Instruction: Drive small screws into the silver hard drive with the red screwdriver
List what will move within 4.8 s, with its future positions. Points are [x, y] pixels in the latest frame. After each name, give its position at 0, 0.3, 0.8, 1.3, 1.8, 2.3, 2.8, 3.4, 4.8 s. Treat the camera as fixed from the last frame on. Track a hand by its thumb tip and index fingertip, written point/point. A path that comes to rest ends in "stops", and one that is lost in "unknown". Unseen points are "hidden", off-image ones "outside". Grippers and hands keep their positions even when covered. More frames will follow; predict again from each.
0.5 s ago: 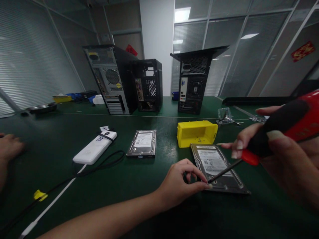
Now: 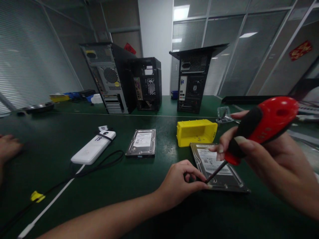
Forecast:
red and black screwdriver: [245, 136] [246, 137] [243, 139] [245, 140] [242, 140] [242, 138] [239, 136] [240, 136] [239, 139]
left hand: [213, 189]/[207, 182] [213, 192]/[207, 183] [213, 196]/[208, 184] stops
right hand: [240, 138]/[231, 120] [238, 139]/[231, 120] [232, 143]/[225, 125] [233, 145]/[227, 123] [235, 146]/[229, 124] [228, 143]/[244, 99] [225, 138]/[246, 90] [226, 141]/[250, 90] [220, 148]/[249, 94]

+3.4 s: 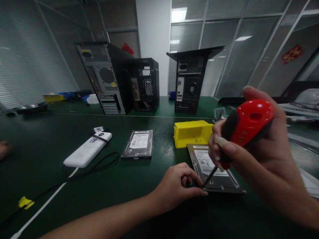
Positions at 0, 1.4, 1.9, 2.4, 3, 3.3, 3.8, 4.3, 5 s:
red and black screwdriver: [235, 138] [234, 142] [233, 142] [232, 140] [231, 142] [229, 142] [230, 143] [234, 145] [237, 146]
right hand: [221, 143]/[245, 92] [215, 151]/[243, 97] [214, 150]/[241, 96] [220, 142]/[240, 94] [232, 132]/[228, 98] [248, 116]/[228, 107] [247, 103]/[218, 114] [270, 99]/[222, 115] [270, 101]/[222, 113]

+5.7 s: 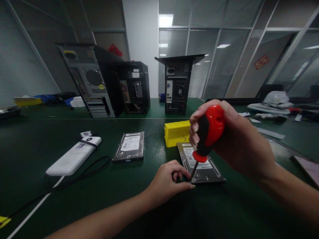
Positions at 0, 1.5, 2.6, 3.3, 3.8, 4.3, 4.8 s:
right hand: [223, 106]/[200, 118] [211, 105]/[194, 116] [221, 103]/[201, 114] [224, 107]/[197, 124] [225, 113]/[203, 125] [221, 104]/[198, 118] [220, 111]/[206, 120]

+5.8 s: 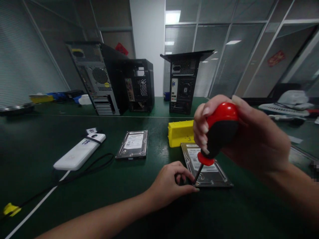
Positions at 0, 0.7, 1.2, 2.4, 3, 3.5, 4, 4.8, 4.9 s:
right hand: [237, 99]/[207, 117] [222, 106]/[202, 114] [215, 120]/[208, 108] [227, 123]/[213, 122] [221, 108]/[214, 126] [226, 104]/[203, 119] [223, 103]/[198, 121] [222, 120]/[208, 122] [219, 119]/[206, 122]

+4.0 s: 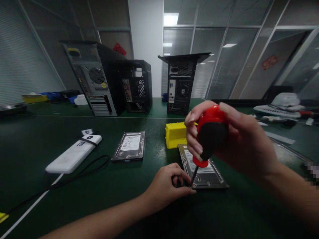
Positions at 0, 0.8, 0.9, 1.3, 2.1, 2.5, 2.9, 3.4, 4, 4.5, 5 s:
red and black screwdriver: [207, 144] [209, 147] [211, 146] [210, 144] [212, 142] [213, 141] [210, 144] [216, 145] [218, 148] stops
right hand: [218, 106]/[194, 123] [216, 123]/[203, 125] [213, 122]/[201, 125] [226, 103]/[202, 126] [221, 105]/[209, 120] [214, 116]/[207, 117] [226, 107]/[206, 117] [236, 105]/[211, 122] [248, 107]/[209, 125] [244, 117]/[209, 126] [241, 131]/[221, 127]

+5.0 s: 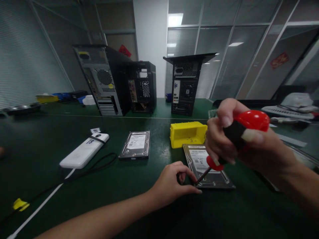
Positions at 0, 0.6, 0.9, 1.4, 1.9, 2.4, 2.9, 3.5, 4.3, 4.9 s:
red and black screwdriver: [229, 145] [229, 143] [217, 142] [219, 139] [225, 140] [225, 144] [222, 145] [221, 145] [225, 142] [223, 141]
right hand: [249, 128]/[229, 126] [238, 117]/[224, 123] [235, 108]/[210, 118] [238, 104]/[213, 110] [236, 111]/[221, 111] [229, 130]/[220, 123] [231, 121]/[216, 119] [233, 115]/[219, 119] [253, 101]/[230, 125] [242, 105]/[224, 120]

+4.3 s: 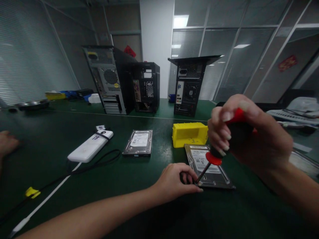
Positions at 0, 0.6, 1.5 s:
right hand: [252, 103]/[231, 124] [242, 106]/[225, 120] [231, 108]/[215, 111]

